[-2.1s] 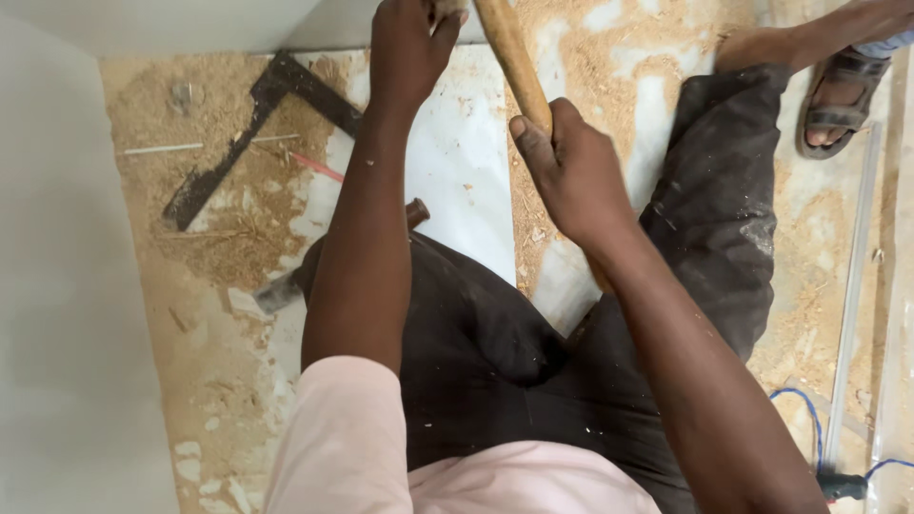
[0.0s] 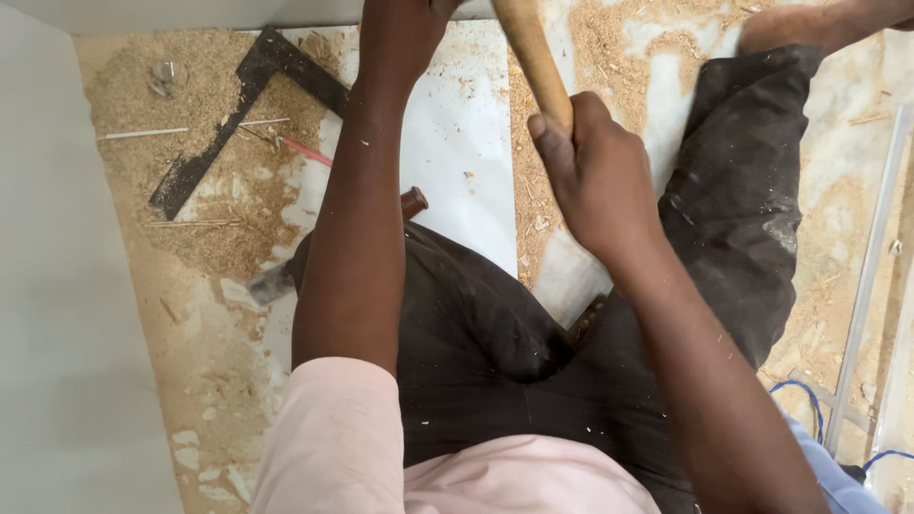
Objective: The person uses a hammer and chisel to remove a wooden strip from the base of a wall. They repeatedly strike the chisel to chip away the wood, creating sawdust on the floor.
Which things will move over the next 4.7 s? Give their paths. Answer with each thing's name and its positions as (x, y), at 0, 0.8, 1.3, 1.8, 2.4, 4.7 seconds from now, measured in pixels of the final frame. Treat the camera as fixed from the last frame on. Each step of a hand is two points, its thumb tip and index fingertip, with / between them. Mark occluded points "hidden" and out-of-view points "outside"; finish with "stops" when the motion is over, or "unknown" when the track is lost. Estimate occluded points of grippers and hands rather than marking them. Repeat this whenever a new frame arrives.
ball-peen hammer with wooden handle: (546, 83) (544, 69) (527, 95) (609, 167) (604, 161) (528, 195)
chisel with wooden handle and green collar: hidden outside outside (497, 56) outside hidden
left hand: outside outside (468, 14)/outside (494, 63)/(515, 52) outside unknown
right hand: (535, 119)/(563, 136) (536, 127)/(561, 146) (526, 147)/(551, 166) (597, 193)/(590, 224) (595, 193)/(595, 230) (515, 206)/(520, 214)

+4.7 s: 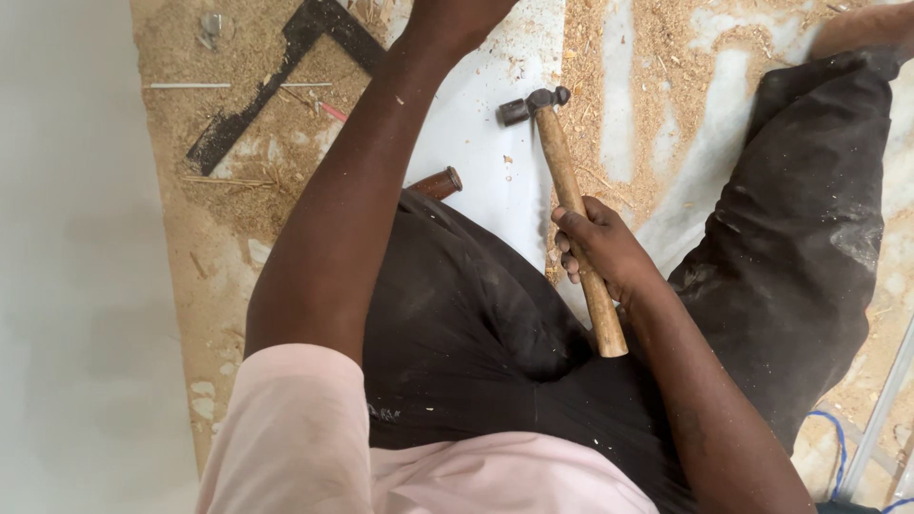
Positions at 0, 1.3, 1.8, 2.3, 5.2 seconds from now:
ball-peen hammer with wooden handle: (570, 203) (672, 97) (677, 82) (682, 81) (609, 72)
right hand: (556, 212)/(559, 222) (655, 125)/(680, 127) (637, 122)/(659, 124) (624, 126)/(652, 122) (594, 105)/(630, 91)

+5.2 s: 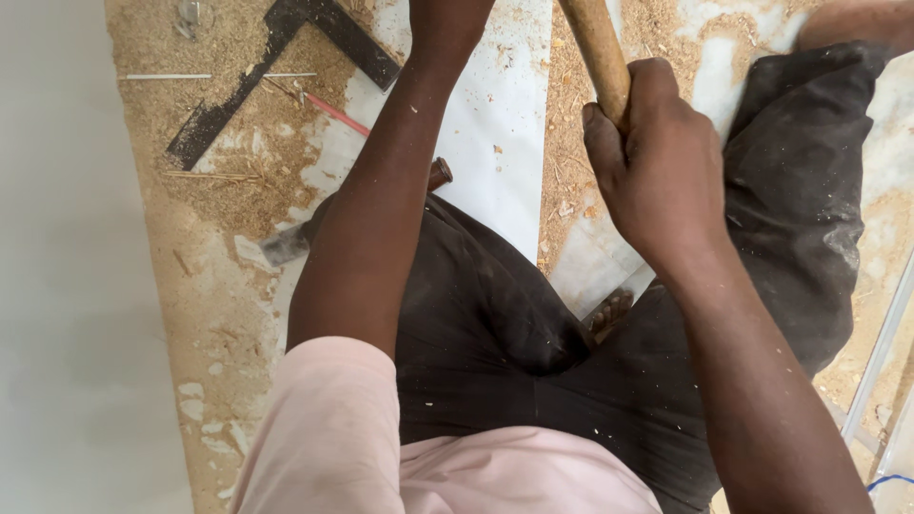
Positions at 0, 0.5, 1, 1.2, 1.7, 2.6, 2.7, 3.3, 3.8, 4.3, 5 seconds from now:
ball-peen hammer with wooden handle: (608, 74) (646, 71) (586, 58) (609, 67) (658, 111) (603, 103) (634, 98) (600, 72) (588, 72) (697, 69) (700, 87)
right hand: (593, 109)/(630, 95) (614, 114)/(650, 108) (581, 109)/(614, 101) (582, 113)/(613, 106) (630, 166)/(635, 176) (597, 160)/(625, 151) (618, 163)/(646, 153) (593, 124)/(620, 118) (571, 139)/(593, 137) (644, 123)/(650, 131) (656, 121)/(657, 131)

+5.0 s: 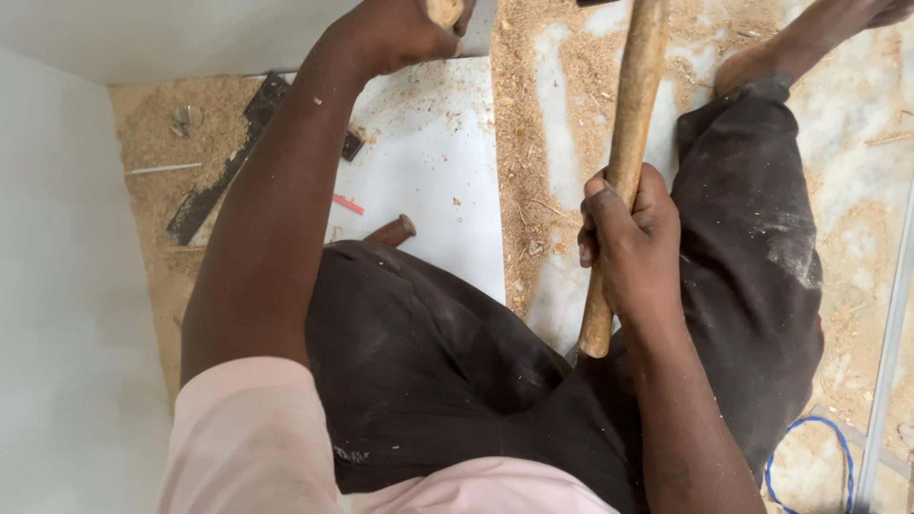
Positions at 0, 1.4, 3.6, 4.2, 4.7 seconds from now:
ball-peen hammer with wooden handle: (627, 150) (610, 159) (640, 154) (609, 161) (601, 165)
chisel with wooden handle and green collar: (443, 13) (435, 28) (479, 70) (430, 23) (443, 34)
left hand: (455, 55)/(442, 35) (444, 40)/(419, 0) (528, 11)/(502, 16) (454, 35)/(436, 24) (466, 37)/(453, 40)
right hand: (592, 183)/(597, 192) (581, 194)/(590, 206) (607, 179)/(611, 189) (581, 190)/(588, 203) (576, 193)/(584, 205)

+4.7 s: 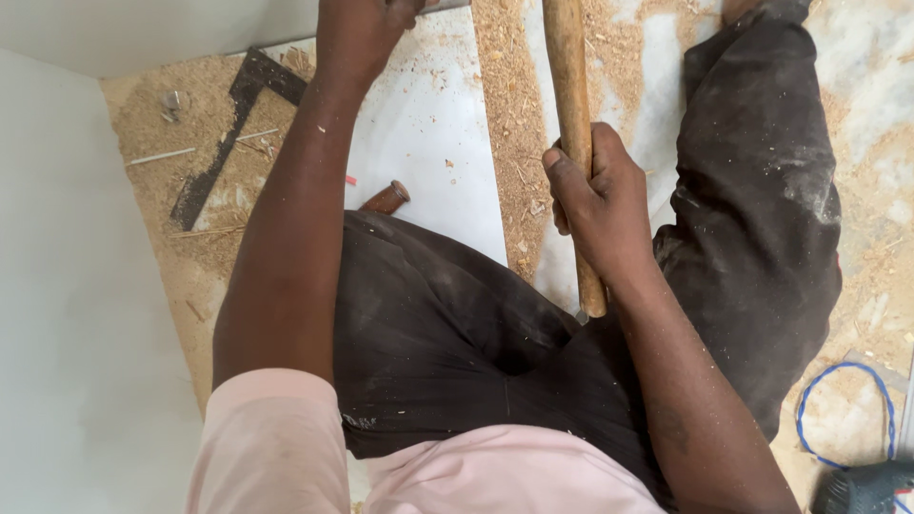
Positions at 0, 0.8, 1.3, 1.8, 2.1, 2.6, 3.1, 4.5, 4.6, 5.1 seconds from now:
ball-peen hammer with wooden handle: (574, 117) (554, 123) (536, 136) (573, 114) (642, 149) (602, 161) (601, 169) (590, 129) (586, 130) (578, 110)
chisel with wooden handle and green collar: outside (421, 8) (420, 12) (422, 14) (453, 19) (465, 33) (476, 64) (461, 60) (461, 56) (461, 50)
left hand: outside (448, 32)/outside (443, 37)/outside (433, 36)/(423, 10) (466, 32)/(465, 6) (484, 36)/(477, 23) (494, 73)/(491, 54) (439, 54)/(456, 46) (440, 53)/(455, 44) (440, 44)/(453, 36)
right hand: (549, 152)/(561, 164) (530, 182)/(546, 184) (513, 170)/(535, 159) (552, 174)/(564, 175) (610, 195)/(616, 204) (579, 201)/(590, 212) (578, 206)/(587, 217) (573, 185)/(588, 190) (570, 183)/(586, 189) (567, 177)/(590, 172)

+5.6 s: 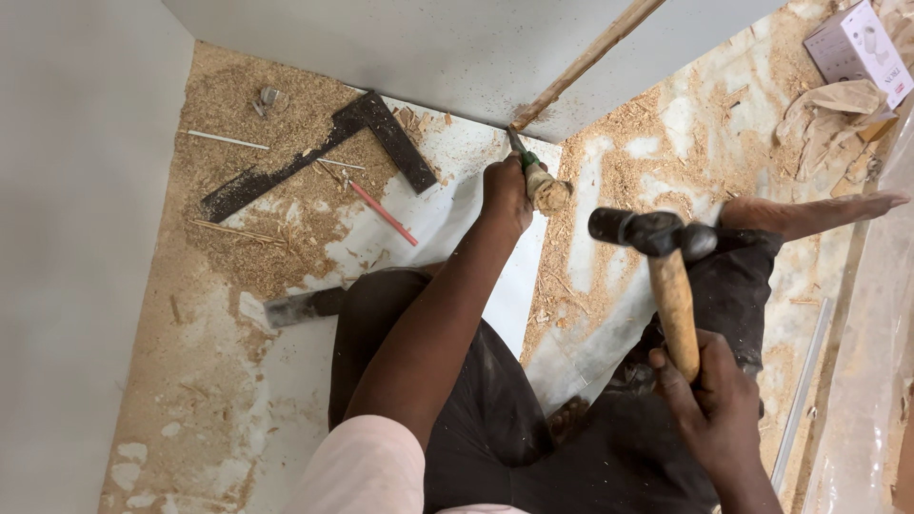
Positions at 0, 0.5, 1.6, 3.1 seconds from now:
ball-peen hammer with wooden handle: (676, 314) (624, 288) (634, 280) (636, 358)
chisel with wooden handle and green collar: (534, 171) (532, 170) (528, 172) (531, 197)
left hand: (518, 155)/(534, 160) (516, 151)/(532, 159) (512, 150)/(528, 156) (531, 170)/(535, 182)
right hand: (656, 357)/(676, 345) (635, 317)/(653, 302) (635, 294)/(652, 280) (635, 366)/(652, 359)

